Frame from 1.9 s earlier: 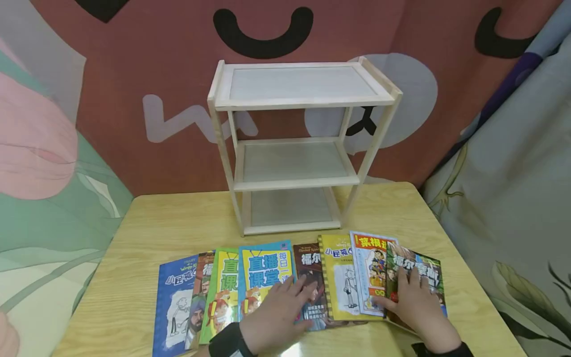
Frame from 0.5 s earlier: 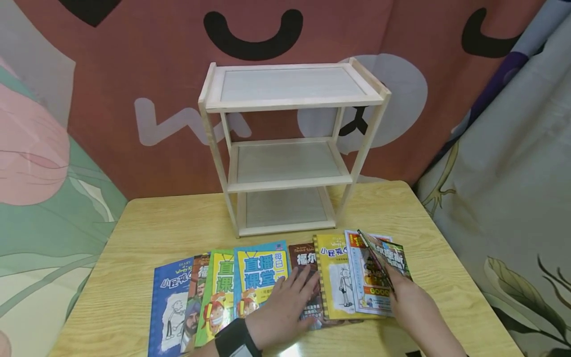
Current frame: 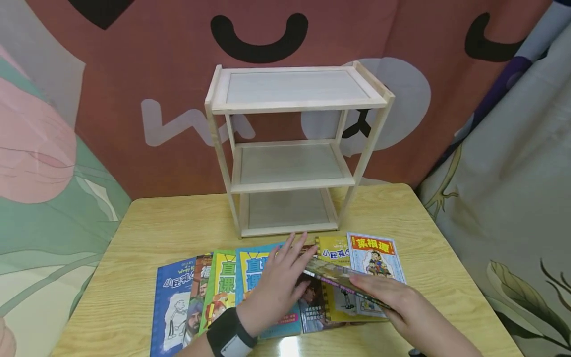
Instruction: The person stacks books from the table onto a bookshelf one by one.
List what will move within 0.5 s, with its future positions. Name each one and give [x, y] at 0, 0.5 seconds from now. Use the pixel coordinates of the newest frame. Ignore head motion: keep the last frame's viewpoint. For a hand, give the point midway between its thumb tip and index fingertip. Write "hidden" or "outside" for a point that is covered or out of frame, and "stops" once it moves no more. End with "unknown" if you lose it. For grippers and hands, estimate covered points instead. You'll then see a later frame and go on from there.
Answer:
dark green illustrated detective book: [344, 279] [313, 264]
left hand: [314, 265] [290, 267]
right hand: [365, 288] [352, 280]

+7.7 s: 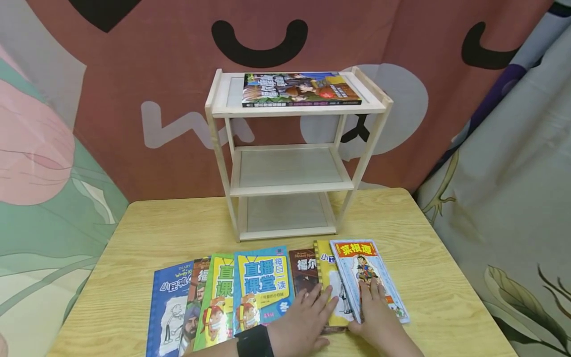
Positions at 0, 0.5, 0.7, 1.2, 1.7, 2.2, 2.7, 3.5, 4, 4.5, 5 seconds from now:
white chess book with red title banner: [367, 278] [354, 274] [339, 272] [328, 284] [330, 278] [329, 265] [317, 251] [305, 207] [298, 188] [297, 185] [296, 184]
left hand: [339, 321] [327, 297] [320, 290] [308, 287] [317, 286] [318, 281] [301, 262] [291, 223] [285, 200] [280, 193] [286, 202]
right hand: [359, 302] [360, 297] [355, 297] [345, 300] [353, 293] [359, 279] [351, 263] [333, 219] [324, 197] [323, 190] [318, 194]

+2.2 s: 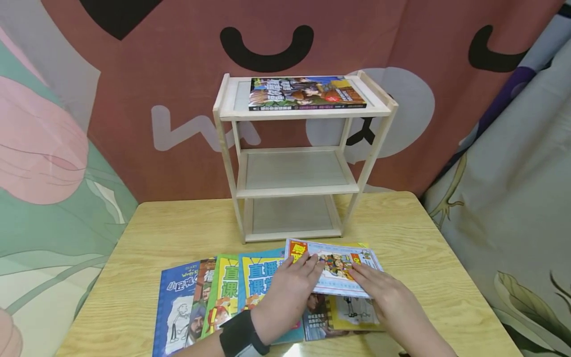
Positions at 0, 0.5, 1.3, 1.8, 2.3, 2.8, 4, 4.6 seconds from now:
white chess book with red title banner: [334, 267] [321, 253] [309, 209] [303, 190] [302, 187] [301, 186] [297, 171] [297, 169]
left hand: [323, 283] [306, 264] [296, 225] [290, 201] [286, 195] [291, 203] [287, 186] [287, 184]
right hand: [363, 282] [355, 266] [338, 221] [329, 199] [327, 192] [323, 196] [314, 184] [313, 181]

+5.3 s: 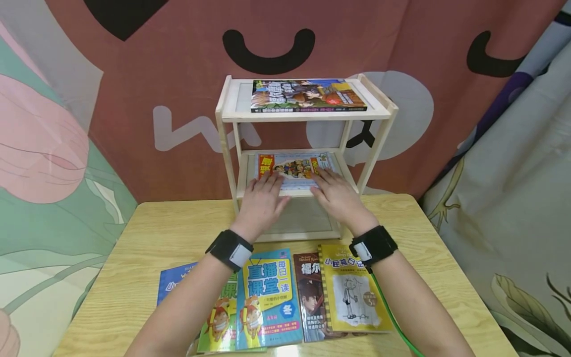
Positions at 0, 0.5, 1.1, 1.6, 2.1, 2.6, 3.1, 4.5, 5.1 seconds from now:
yellow Wimpy Kid book: [352, 288] [352, 288] [352, 288] [352, 288] [352, 288] [349, 285] [345, 283] [336, 287] [330, 279]
left hand: [289, 187] [285, 193] [283, 230] [305, 287] [318, 307] [318, 304] [320, 298] [324, 267] [322, 269]
right hand: [313, 181] [317, 185] [318, 229] [321, 275] [332, 310] [333, 310] [329, 303] [338, 320] [345, 306]

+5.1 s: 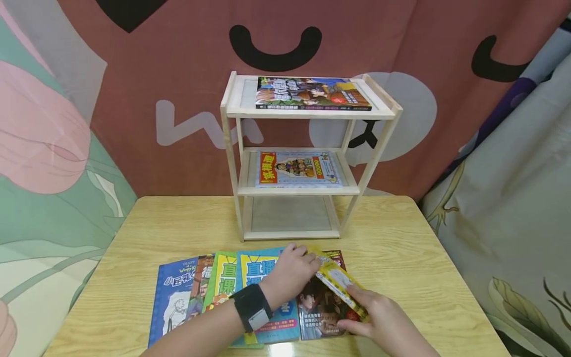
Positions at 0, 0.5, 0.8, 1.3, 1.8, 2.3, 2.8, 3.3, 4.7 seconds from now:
yellow Wimpy Kid book: [332, 278] [327, 276] [325, 276] [314, 266] [316, 256] [320, 233] [315, 199] [311, 174] [304, 182]
left hand: [321, 268] [321, 277] [318, 278] [312, 276] [304, 269] [302, 254] [295, 223] [293, 193] [296, 199]
right hand: [343, 305] [353, 290] [354, 288] [352, 276] [355, 264] [358, 244] [347, 212] [339, 185] [323, 198]

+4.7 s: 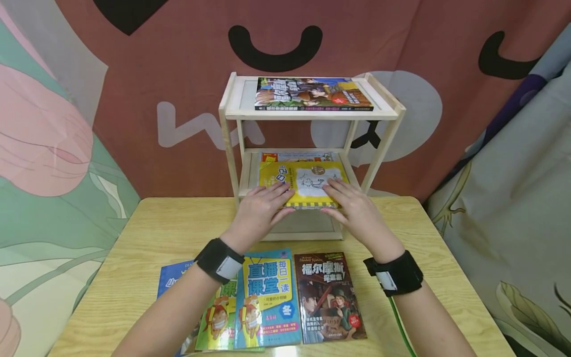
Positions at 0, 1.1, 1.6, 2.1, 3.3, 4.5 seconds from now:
yellow Wimpy Kid book: [304, 183] [301, 168] stops
left hand: [297, 201] [287, 184] [288, 183] [289, 184] [277, 211] [261, 287]
right hand: [324, 200] [320, 182] [318, 180] [318, 179] [316, 203] [261, 330]

